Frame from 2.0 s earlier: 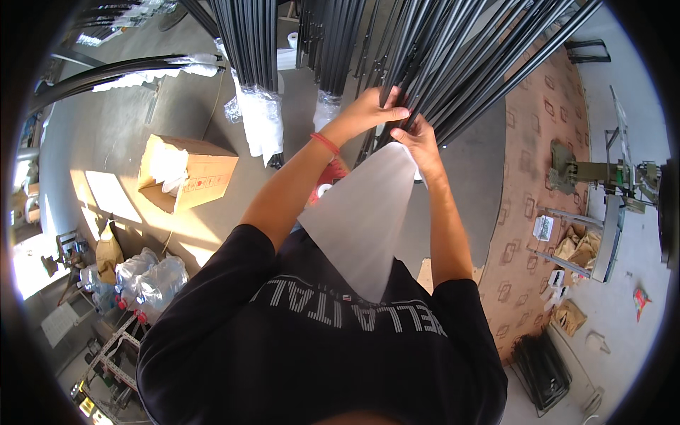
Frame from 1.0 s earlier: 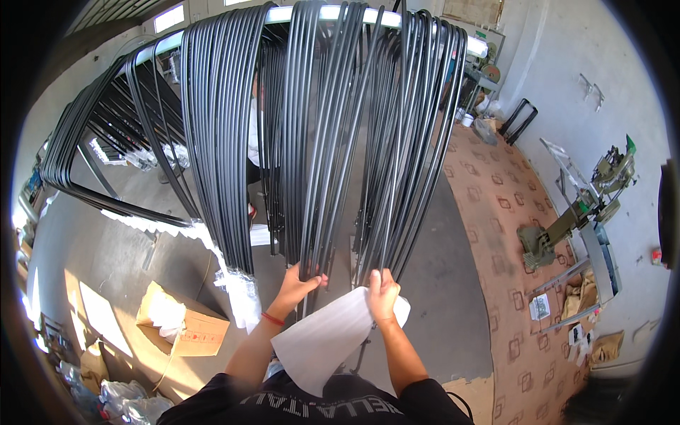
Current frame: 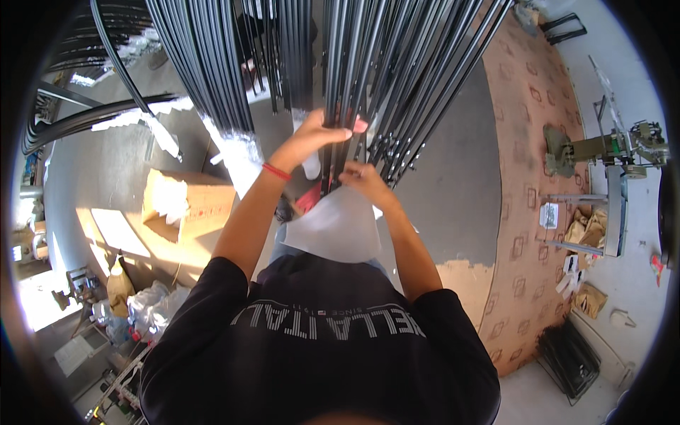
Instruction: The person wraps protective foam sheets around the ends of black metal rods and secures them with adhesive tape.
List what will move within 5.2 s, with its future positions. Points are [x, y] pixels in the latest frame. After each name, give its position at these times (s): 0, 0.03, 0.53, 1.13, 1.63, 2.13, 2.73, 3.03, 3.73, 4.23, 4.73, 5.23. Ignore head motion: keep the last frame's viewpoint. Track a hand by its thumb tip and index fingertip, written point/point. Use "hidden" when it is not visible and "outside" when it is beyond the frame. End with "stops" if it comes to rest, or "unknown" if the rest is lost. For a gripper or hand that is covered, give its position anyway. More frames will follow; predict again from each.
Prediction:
white foam sheet: [338, 226] [336, 227] [306, 235] [296, 239] [309, 243] [317, 241] [313, 248] [312, 253] [313, 259] [322, 240] [321, 234] [321, 258]
bundle of bent black metal rods: [351, 69] [349, 73] [346, 124] [328, 125] [347, 51] [355, 6] [305, 108] [338, 122] [355, 144] [408, 29] [400, 33] [357, 118]
left hand: [349, 135]/[358, 121] [348, 139]/[358, 124] [326, 167]/[337, 152] [320, 184]/[321, 184] [322, 179]/[333, 163] [320, 164]/[329, 161] [304, 168]/[320, 164] [328, 176]/[348, 167] [338, 186]/[368, 179] [336, 193]/[347, 180] [318, 198]/[321, 194] [338, 187]/[362, 187]
right hand: [341, 178]/[341, 175] [341, 177]/[340, 175] [339, 182]/[338, 173] [326, 186]/[327, 181] [334, 194]/[336, 188] [326, 193]/[335, 181] [345, 197]/[353, 198] [326, 197]/[330, 194] [339, 241]/[350, 226] [339, 204]/[334, 184] [338, 188]/[332, 186] [328, 210]/[329, 205]

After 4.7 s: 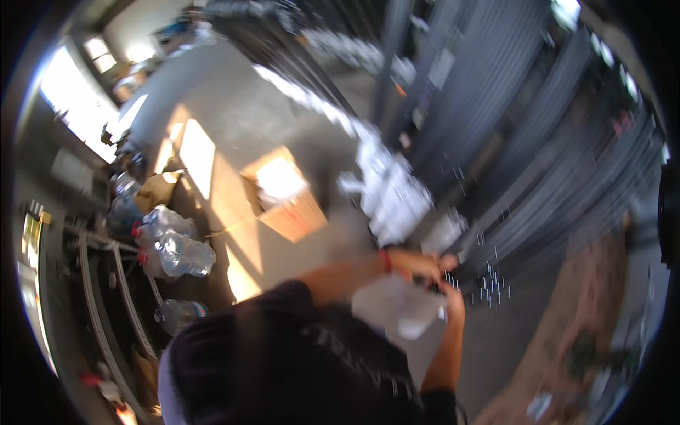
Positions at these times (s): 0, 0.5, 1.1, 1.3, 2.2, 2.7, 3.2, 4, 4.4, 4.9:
white foam sheet: [402, 308] [404, 324] [395, 346] [395, 344] [403, 317] [405, 317] [394, 319] [381, 313] [378, 307] [377, 301]
bundle of bent black metal rods: [552, 207] [499, 247] [495, 266] [498, 269] [575, 200] [572, 197] [555, 216] [470, 259] [466, 259] [461, 257]
left hand: [441, 282]/[440, 281] [463, 283]/[469, 294] [472, 291]/[478, 301] [472, 289]/[478, 298] [474, 287]/[480, 293] [472, 286]/[479, 293] [465, 283]/[470, 295] [397, 294]/[428, 286] [400, 287]/[419, 289] [406, 278]/[421, 282]
right hand: [441, 284]/[436, 280] [437, 294]/[436, 292] [424, 330]/[432, 333] [435, 333]/[435, 334] [460, 313]/[460, 314] [431, 330]/[437, 325] [434, 317]/[431, 322] [425, 300]/[426, 304] [424, 304]/[428, 307] [419, 302]/[423, 294]

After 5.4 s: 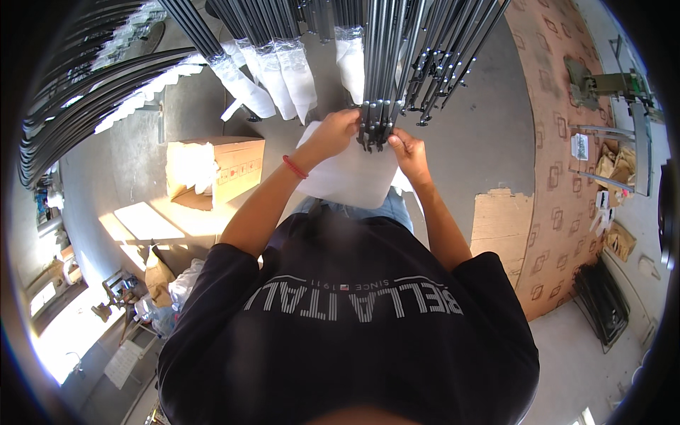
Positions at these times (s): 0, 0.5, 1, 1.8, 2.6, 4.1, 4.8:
white foam sheet: [353, 176] [356, 175] [361, 169] [349, 153] [362, 163] [354, 152] [356, 153]
bundle of bent black metal rods: [385, 64] [382, 60] outside [391, 46] [388, 49] [382, 35] [387, 33]
left hand: [356, 130]/[365, 120] [364, 139]/[366, 124] [364, 136]/[370, 132] [359, 116]/[370, 101] [389, 110]/[400, 107] [347, 102]/[347, 102] [352, 102]/[347, 103]
right hand: [389, 135]/[390, 132] [388, 137]/[377, 123] [398, 137]/[391, 129] [385, 130]/[378, 126] [388, 138]/[394, 136] [393, 112]/[400, 121] [401, 103]/[407, 113]

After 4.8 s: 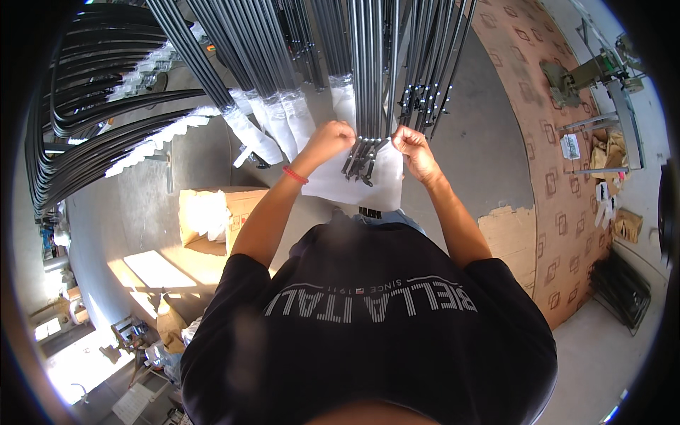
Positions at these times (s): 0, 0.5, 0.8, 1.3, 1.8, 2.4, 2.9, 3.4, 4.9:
white foam sheet: [359, 187] [382, 180] [375, 175] [370, 175] [372, 174] [360, 184] [363, 187] [359, 187] [394, 171]
bundle of bent black metal rods: [374, 76] [373, 67] [368, 60] [354, 65] [358, 63] [360, 66] [367, 66] [370, 72] [374, 78]
left hand: [351, 143]/[347, 144] [365, 164]/[361, 156] [361, 160]/[356, 148] [363, 164]/[350, 155] [365, 171]/[359, 163] [337, 158]/[338, 149] [349, 158]/[345, 160] [352, 147]/[352, 150] [383, 152]/[382, 140]
right hand: [393, 138]/[399, 146] [389, 139]/[396, 145] [385, 110]/[363, 119] [376, 105]/[339, 120] [377, 105]/[342, 119] [360, 146]/[346, 132] [369, 144]/[353, 136] [371, 138]/[362, 139] [398, 145]/[390, 127]

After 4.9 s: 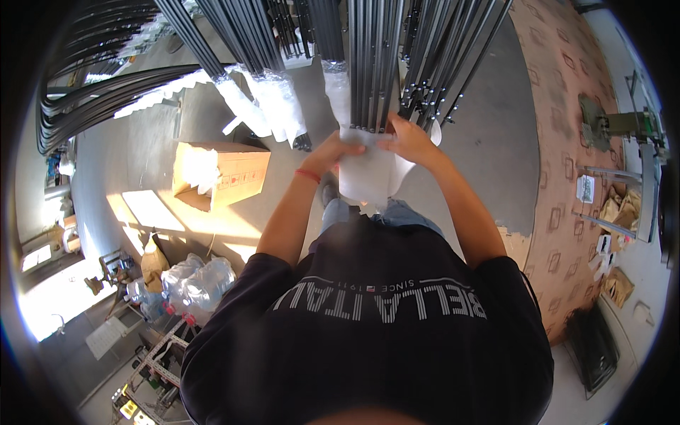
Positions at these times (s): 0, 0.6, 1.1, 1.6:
white foam sheet: [372, 172] [386, 189] [380, 183] [375, 172]
bundle of bent black metal rods: [374, 69] [378, 73] [378, 66] [364, 58]
right hand: [382, 147]/[381, 125] [391, 151]/[395, 147] [393, 143]/[397, 139] [392, 153]/[395, 135]

